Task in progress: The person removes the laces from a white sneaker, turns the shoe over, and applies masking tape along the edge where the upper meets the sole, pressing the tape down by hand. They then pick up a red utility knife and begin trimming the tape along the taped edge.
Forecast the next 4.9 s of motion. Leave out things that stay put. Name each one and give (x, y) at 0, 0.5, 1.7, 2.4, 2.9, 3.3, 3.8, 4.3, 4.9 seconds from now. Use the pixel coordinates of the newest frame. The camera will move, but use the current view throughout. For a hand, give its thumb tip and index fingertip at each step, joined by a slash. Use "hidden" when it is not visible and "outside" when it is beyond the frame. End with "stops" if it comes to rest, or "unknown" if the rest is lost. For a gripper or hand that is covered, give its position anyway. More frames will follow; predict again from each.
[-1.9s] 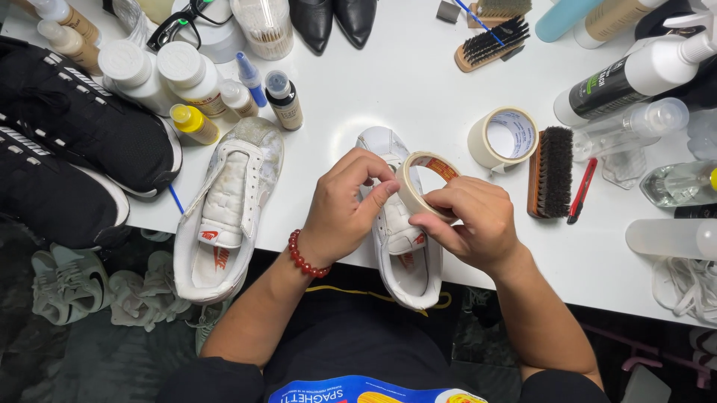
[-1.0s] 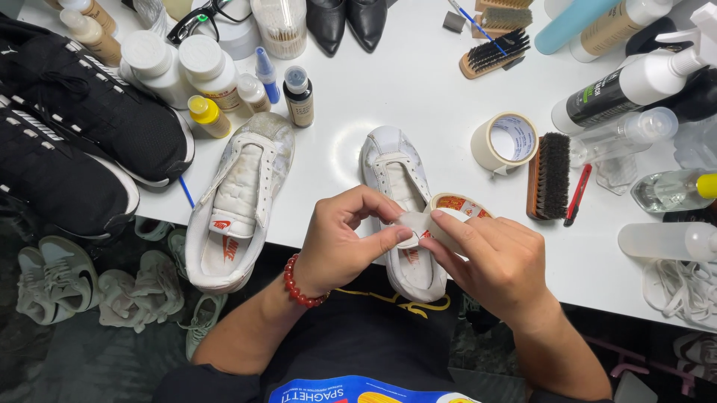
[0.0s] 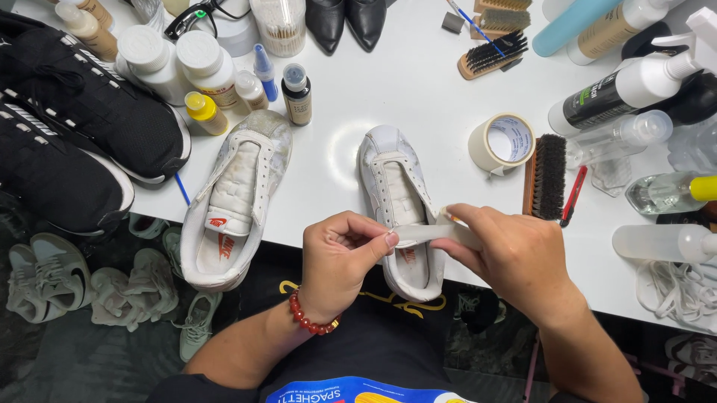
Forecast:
white sneaker with pink swoosh: (400, 209) (400, 209) (369, 198) (335, 198) (350, 204) stops
narrow masking tape roll with orange core: (465, 227) (481, 230) (478, 212) (467, 243) (438, 249) (420, 235) (414, 246) (429, 247) (433, 232)
left hand: (392, 238)/(387, 236) (395, 257)/(394, 245) (336, 229)/(357, 213) (351, 222)/(370, 241) (333, 234)/(374, 237) (335, 245)/(339, 242) (367, 274)/(359, 256) (354, 271)/(352, 271) (346, 260)/(349, 257)
right hand: (434, 248)/(449, 213) (445, 242)/(451, 208) (430, 211)/(453, 190) (445, 244)/(478, 226) (412, 273)/(429, 249) (385, 261)/(399, 244) (373, 271)/(388, 252) (406, 269)/(406, 247) (417, 246)/(400, 242)

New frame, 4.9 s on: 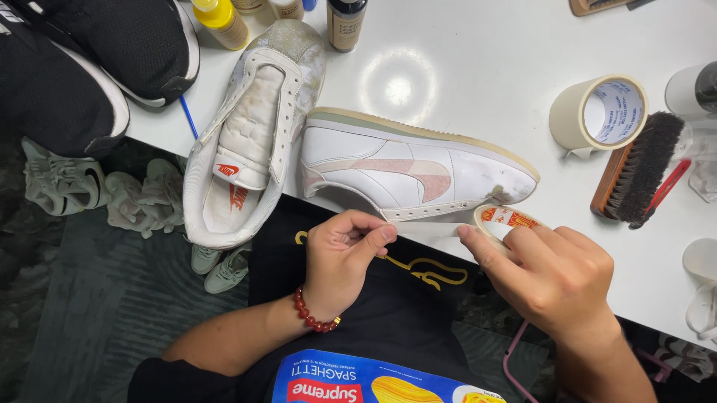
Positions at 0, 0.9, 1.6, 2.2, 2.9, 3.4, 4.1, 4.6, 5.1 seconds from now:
narrow masking tape roll with orange core: (505, 227) (509, 225) (508, 224) (501, 226) (497, 223) (491, 222) (486, 220) stops
left hand: (387, 231)/(390, 227) (388, 226)/(384, 226) (385, 226)/(382, 227) (376, 222)/(380, 222) (376, 220)/(380, 220) (375, 225)/(378, 224) (374, 224)/(378, 223) (375, 224)/(379, 224) (382, 218)/(389, 217)
right hand: (481, 240)/(464, 234) (486, 238)/(456, 226) (485, 239)/(457, 221) (480, 245)/(451, 225) (480, 243)/(449, 223) (477, 241)/(445, 220) stops

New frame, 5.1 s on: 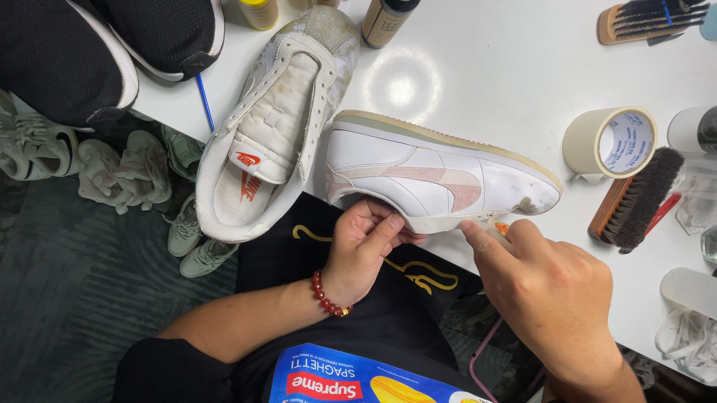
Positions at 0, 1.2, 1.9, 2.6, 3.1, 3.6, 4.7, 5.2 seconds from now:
white sneaker with pink swoosh: (436, 174) (441, 171) (428, 176) (431, 187) (431, 186) (431, 185) (442, 176) (455, 169)
narrow masking tape roll with orange core: (501, 232) (506, 228) (490, 253) (502, 279) (506, 273) (508, 274) hidden hidden
left hand: (395, 217)/(401, 217) (431, 232)/(424, 204) (414, 227)/(417, 219) (412, 234)/(412, 224) (412, 236)/(416, 214) (411, 232)/(416, 209) (438, 224)/(425, 182) (453, 223)/(436, 174)
right hand: (486, 246)/(467, 221) (486, 247)/(475, 220) (499, 275)/(466, 236) (499, 307)/(465, 252) (496, 293)/(466, 244) (488, 290)/(464, 239) (494, 290)/(468, 234) (491, 283)/(478, 226)

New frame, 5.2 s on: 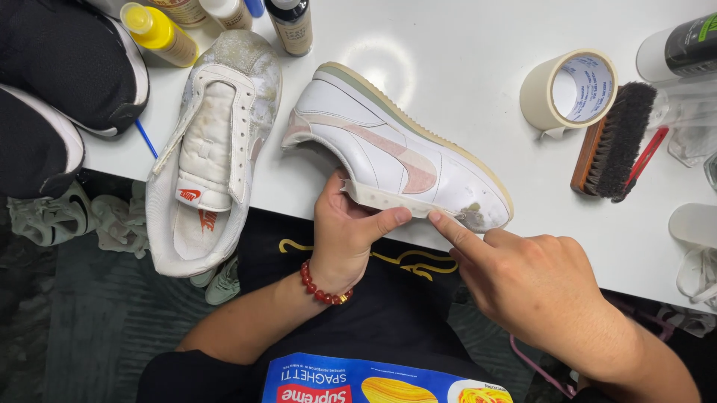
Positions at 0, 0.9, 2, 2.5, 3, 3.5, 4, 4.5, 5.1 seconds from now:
white sneaker with pink swoosh: (395, 153) (398, 158) (410, 165) (418, 161) (414, 157) (417, 157) (414, 155) (416, 155) (426, 152)
narrow masking tape roll with orange core: hidden hidden (510, 274) (517, 280) (507, 260) (511, 261) (516, 267) (512, 256) (513, 252)
left hand: (402, 210)/(381, 163) (406, 207)/(395, 170) (435, 229)/(433, 204) (441, 217)/(434, 184) (434, 210)/(432, 185) (447, 214)/(432, 171) (452, 219)/(439, 182) (447, 211)/(437, 176) (467, 211)/(459, 182)
right hand: (457, 261)/(430, 206) (452, 263)/(431, 209) (491, 289)/(467, 243) (508, 280)/(484, 245) (498, 276)/(471, 232) (495, 278)/(474, 228) (499, 284)/(475, 235) (504, 272)/(478, 227) (501, 264)/(487, 214)

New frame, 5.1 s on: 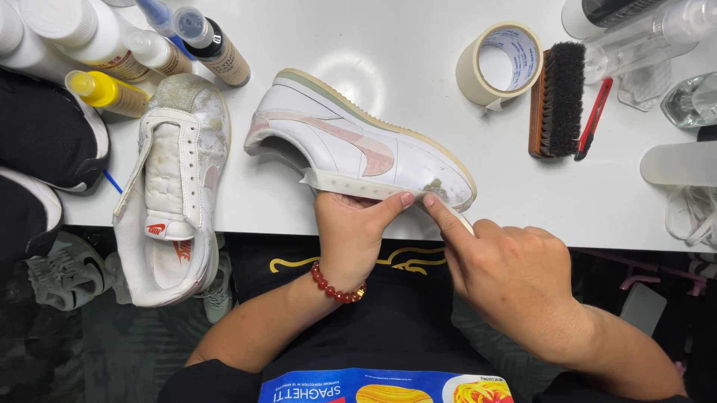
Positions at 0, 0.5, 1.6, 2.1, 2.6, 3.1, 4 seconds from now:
white sneaker with pink swoosh: (358, 148) (363, 130) (355, 88) (378, 25) (369, 28) (363, 49) (354, 58)
narrow masking tape roll with orange core: (464, 224) (465, 212) (456, 217) (419, 198) (413, 206) (386, 211) (373, 213)
red utility knife: (594, 118) (594, 118) (594, 118) (594, 118) (595, 123) (507, 181) (467, 167)
left hand: (410, 194)/(398, 169) (421, 182)/(384, 146) (424, 143)/(381, 105) (438, 121)/(406, 79) (425, 124)/(387, 76) (412, 128)/(373, 83) (402, 127)/(370, 84)
right hand: (457, 238)/(431, 193) (452, 229)/(432, 180) (450, 228)/(479, 195) (622, 156)/(660, 147) (594, 141)/(621, 123) (523, 197)/(528, 173) (474, 190)/(463, 170)

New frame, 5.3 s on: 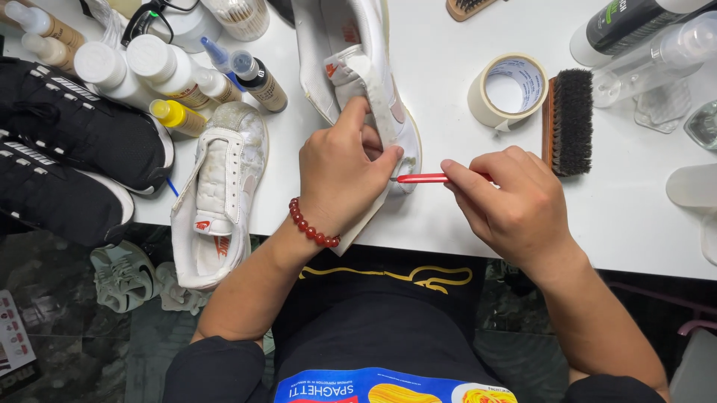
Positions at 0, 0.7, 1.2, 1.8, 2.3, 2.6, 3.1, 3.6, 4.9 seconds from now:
white sneaker with pink swoosh: (358, 84) (364, 94) (391, 100) (395, 103) (393, 105) (393, 103) (393, 104) (392, 104) (398, 100)
narrow masking tape roll with orange core: (361, 222) (371, 233) (362, 235) (410, 219) stops
red utility knife: (439, 178) (429, 165) (431, 163) (433, 169) (434, 170) (433, 170) (432, 168) (431, 171) (477, 164)
left hand: (398, 149)/(374, 125) (398, 147)/(385, 107) (393, 159)/(394, 146) (410, 185)/(383, 170) (392, 181)/(387, 181) (392, 180)/(387, 180) (393, 181)/(387, 183) (391, 181)/(385, 180) (389, 195)/(386, 187)
right hand: (448, 182)/(447, 165) (443, 168)/(428, 156) (445, 166)/(432, 155) (445, 178)/(441, 161) (442, 177)/(439, 162) (441, 177)/(438, 162) (440, 177)/(437, 162) (442, 182)/(435, 164) (481, 176)/(484, 169)

